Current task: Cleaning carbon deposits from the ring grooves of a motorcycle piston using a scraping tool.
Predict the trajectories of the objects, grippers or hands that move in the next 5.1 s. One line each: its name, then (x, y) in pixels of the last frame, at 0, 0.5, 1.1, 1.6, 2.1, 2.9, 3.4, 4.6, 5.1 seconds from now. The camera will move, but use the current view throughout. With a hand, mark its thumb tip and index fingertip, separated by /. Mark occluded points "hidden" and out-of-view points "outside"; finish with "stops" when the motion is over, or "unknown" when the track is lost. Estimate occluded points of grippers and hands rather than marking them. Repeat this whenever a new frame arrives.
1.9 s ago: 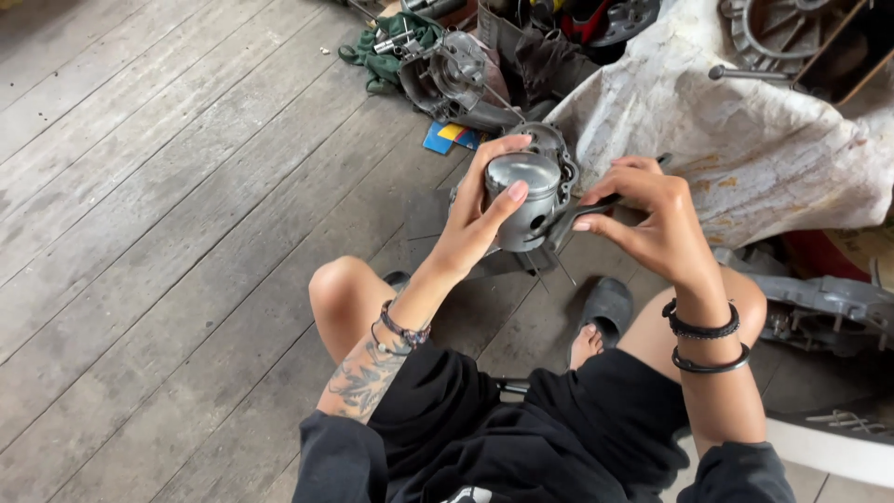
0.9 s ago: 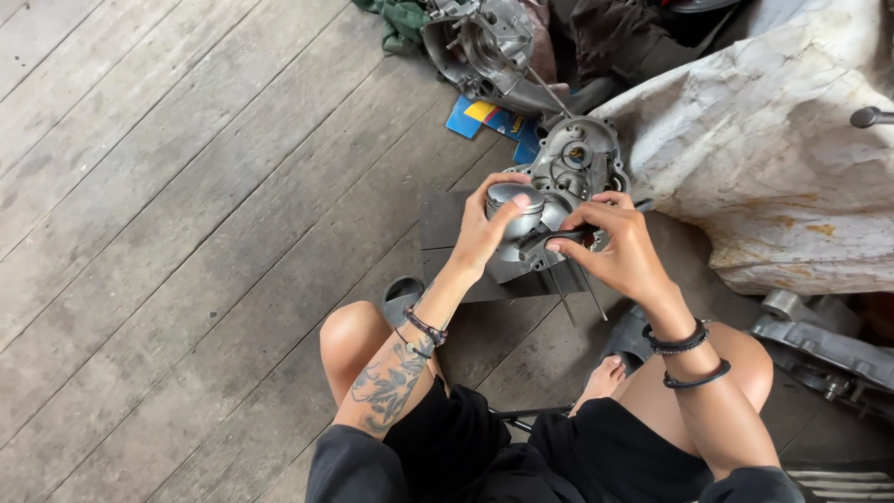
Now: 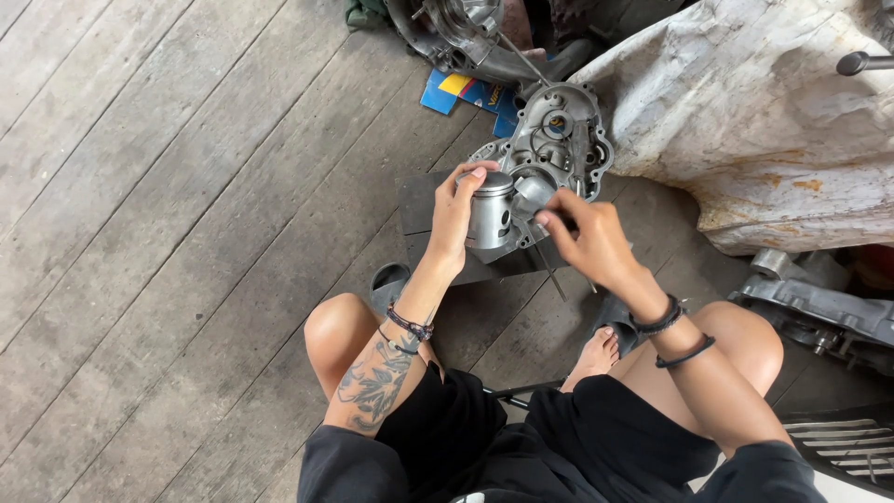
silver motorcycle piston: (487, 211) (484, 213) (480, 203) (475, 205) (470, 208) (484, 186) (498, 193) (503, 200) (501, 200)
dark-handled wire brush: (556, 218) (532, 247) (523, 252) (538, 218) (531, 229) (597, 187) (551, 222) (555, 215) (563, 203)
left hand: (484, 170)/(501, 169) (485, 174)/(500, 168) (455, 156)/(497, 163) (442, 155)/(491, 159) (448, 154)/(490, 164) (524, 217)/(498, 150) (500, 209)/(507, 153) (505, 213)/(513, 168) (505, 215)/(511, 171)
right hand: (541, 218)/(546, 220) (520, 249)/(527, 247) (502, 255)/(512, 251) (525, 222)/(533, 218) (513, 234)/(521, 230) (576, 174)/(578, 169) (526, 222)/(534, 217) (534, 213)/(541, 209) (543, 202)/(550, 195)

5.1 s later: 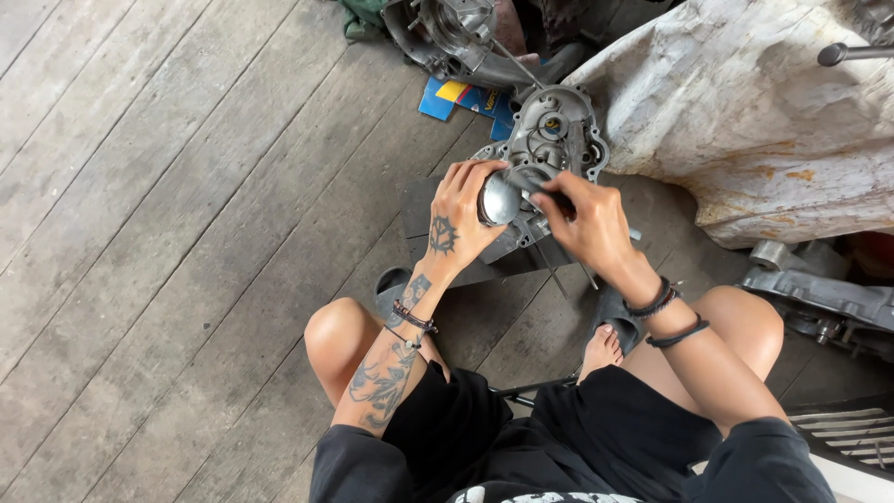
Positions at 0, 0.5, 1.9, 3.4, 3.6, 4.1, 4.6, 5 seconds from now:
silver motorcycle piston: (497, 197) (499, 199) (493, 180) (463, 140) (461, 139) (469, 143) (477, 147) (480, 146)
dark-handled wire brush: (557, 198) (542, 216) (594, 187) (487, 328) (491, 331) (474, 328) (472, 366) (459, 361)
left hand: (502, 212)/(506, 168) (505, 211)/(509, 166) (461, 148)/(494, 165) (442, 151)/(493, 143) (438, 150)/(490, 142) (448, 152)/(497, 147) (451, 155)/(502, 153) (455, 154)/(506, 152)
right hand: (539, 198)/(544, 191) (524, 216)/(530, 210) (563, 176)/(570, 174) (486, 334)/(492, 314) (492, 336)/(497, 315) (477, 328)/(497, 313) (468, 371)/(485, 349) (460, 366)/(481, 351)

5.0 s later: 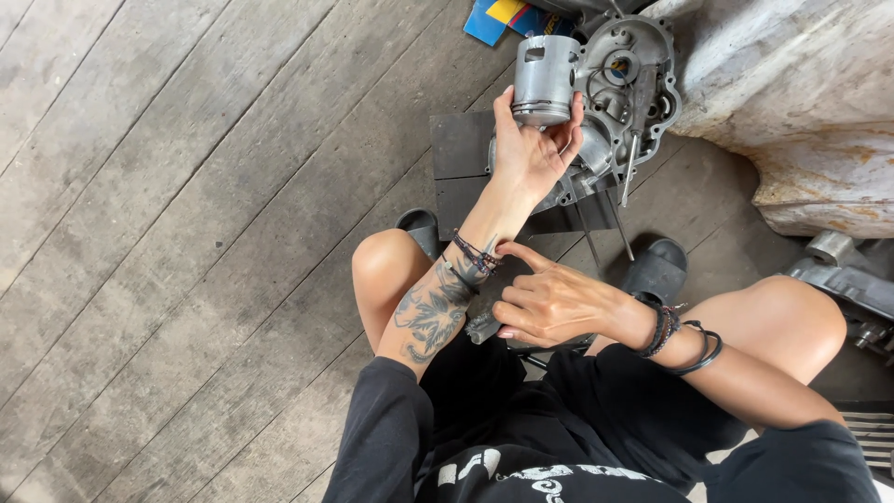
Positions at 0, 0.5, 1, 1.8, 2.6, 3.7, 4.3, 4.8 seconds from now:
silver motorcycle piston: (545, 81) (558, 78) (555, 85) (637, 211) (628, 188) (565, 182) (603, 188) (605, 193)
dark-handled wire brush: (493, 324) (494, 336) (680, 136) (735, 235) (707, 226) (647, 205) (686, 211) (699, 206)
left hand: (514, 87)/(574, 92) (527, 84)/(586, 91) (525, 92)/(578, 99) (643, 245)/(648, 185) (632, 183)/(642, 143) (569, 179)/(584, 136) (610, 190)/(615, 158) (608, 190)/(616, 159)
right hand: (495, 331)/(516, 316) (500, 345)/(517, 326) (673, 150)/(680, 148) (720, 236)/(721, 214) (655, 239)/(693, 219) (591, 223)/(634, 203) (630, 234)/(675, 220) (645, 230)/(691, 214)

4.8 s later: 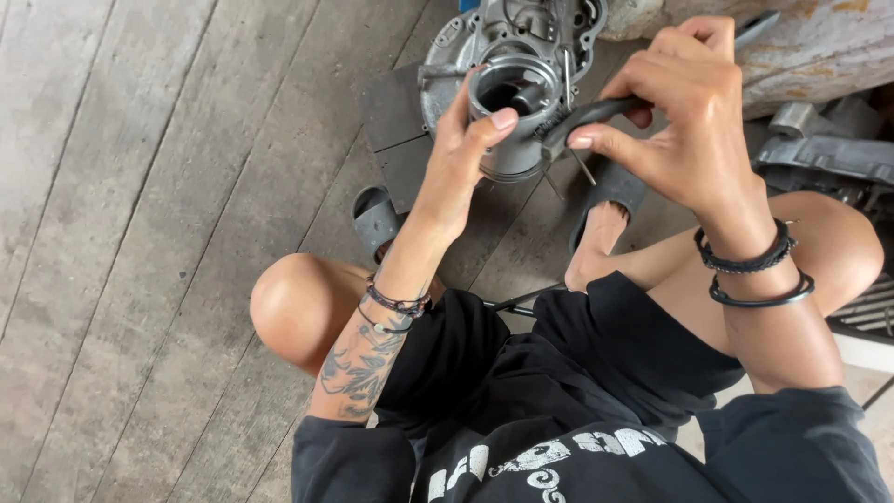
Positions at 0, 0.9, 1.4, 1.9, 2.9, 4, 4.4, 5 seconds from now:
silver motorcycle piston: (514, 117) (505, 105) (492, 94) (486, 96) (500, 112) (501, 119) (496, 113) (494, 113)
dark-handled wire brush: (617, 106) (582, 141) (619, 79) (592, 97) (607, 97) (594, 127) (603, 111) (614, 104)
left hand: (512, 112)/(521, 77) (503, 100)/(492, 49) (481, 89)/(477, 50) (480, 93)/(478, 47) (508, 120)/(506, 57) (506, 135)/(509, 71) (504, 126)/(500, 59) (502, 127)/(501, 60)
right hand: (566, 148)/(614, 118) (529, 168)/(576, 133) (543, 123)/(588, 89) (536, 127)/(576, 99) (550, 135)/(590, 96) (537, 180)/(576, 132) (550, 150)/(586, 115) (551, 143)/(595, 106)

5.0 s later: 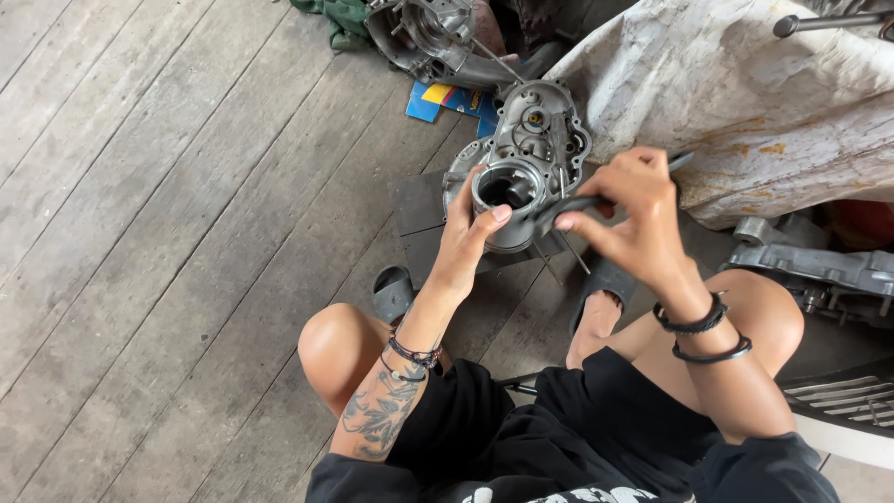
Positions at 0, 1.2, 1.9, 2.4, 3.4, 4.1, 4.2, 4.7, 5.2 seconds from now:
silver motorcycle piston: (507, 203) (484, 194) (485, 193) (489, 193) (494, 212) (500, 226) (523, 233) (548, 248) (547, 242)
dark-handled wire brush: (592, 201) (609, 178) (580, 210) (558, 231) (544, 258) (587, 218) (580, 222) (595, 212) (621, 206)
left hand: (513, 211)/(512, 169) (423, 163)/(507, 168) (438, 159)/(492, 165) (436, 167)/(480, 176) (458, 171)/(463, 161) (465, 177)/(523, 188) (485, 190)/(531, 206) (507, 186)/(545, 254) (485, 220)/(546, 197)
right hand: (549, 225)/(580, 203) (607, 176)/(599, 164) (581, 211)/(577, 195) (551, 233)/(547, 227) (539, 259)/(537, 261) (553, 278)/(596, 189) (530, 283)/(582, 193) (573, 257)/(581, 205) (567, 299)/(614, 193)

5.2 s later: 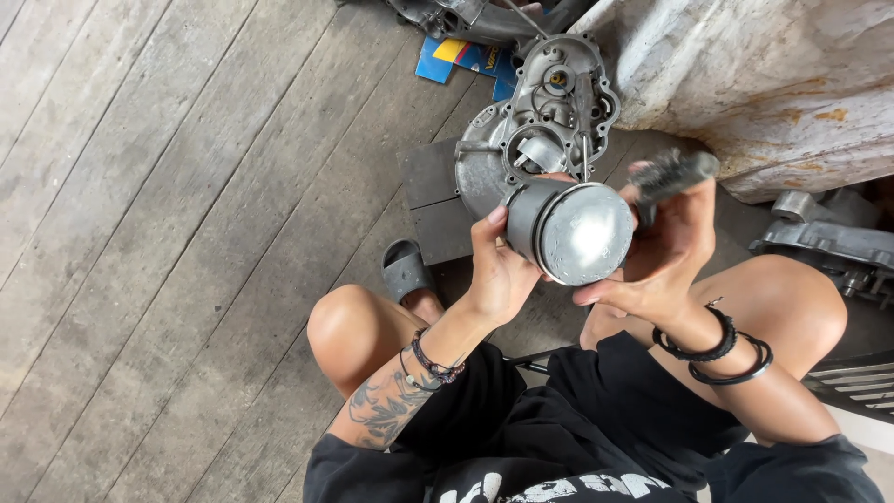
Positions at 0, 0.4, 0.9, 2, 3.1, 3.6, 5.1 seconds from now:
silver motorcycle piston: (568, 231) (566, 259) (573, 263) (539, 252) (533, 238) (539, 241) (545, 244)
dark-handled wire brush: (657, 191) (659, 200) (662, 204) (663, 229) (648, 240) (648, 245) (657, 232)
left hand: (499, 206)/(569, 178) (517, 289)/(561, 192) (559, 311)/(592, 194) (563, 230)/(571, 217) (570, 221)/(584, 212) (574, 229)/(590, 216) (574, 229)/(592, 220)
right hand: (588, 296)/(649, 176) (608, 317)/(684, 194) (622, 306)/(663, 182) (640, 243)/(642, 222) (629, 261)/(646, 245) (629, 269)/(641, 254) (627, 257)/(647, 236)

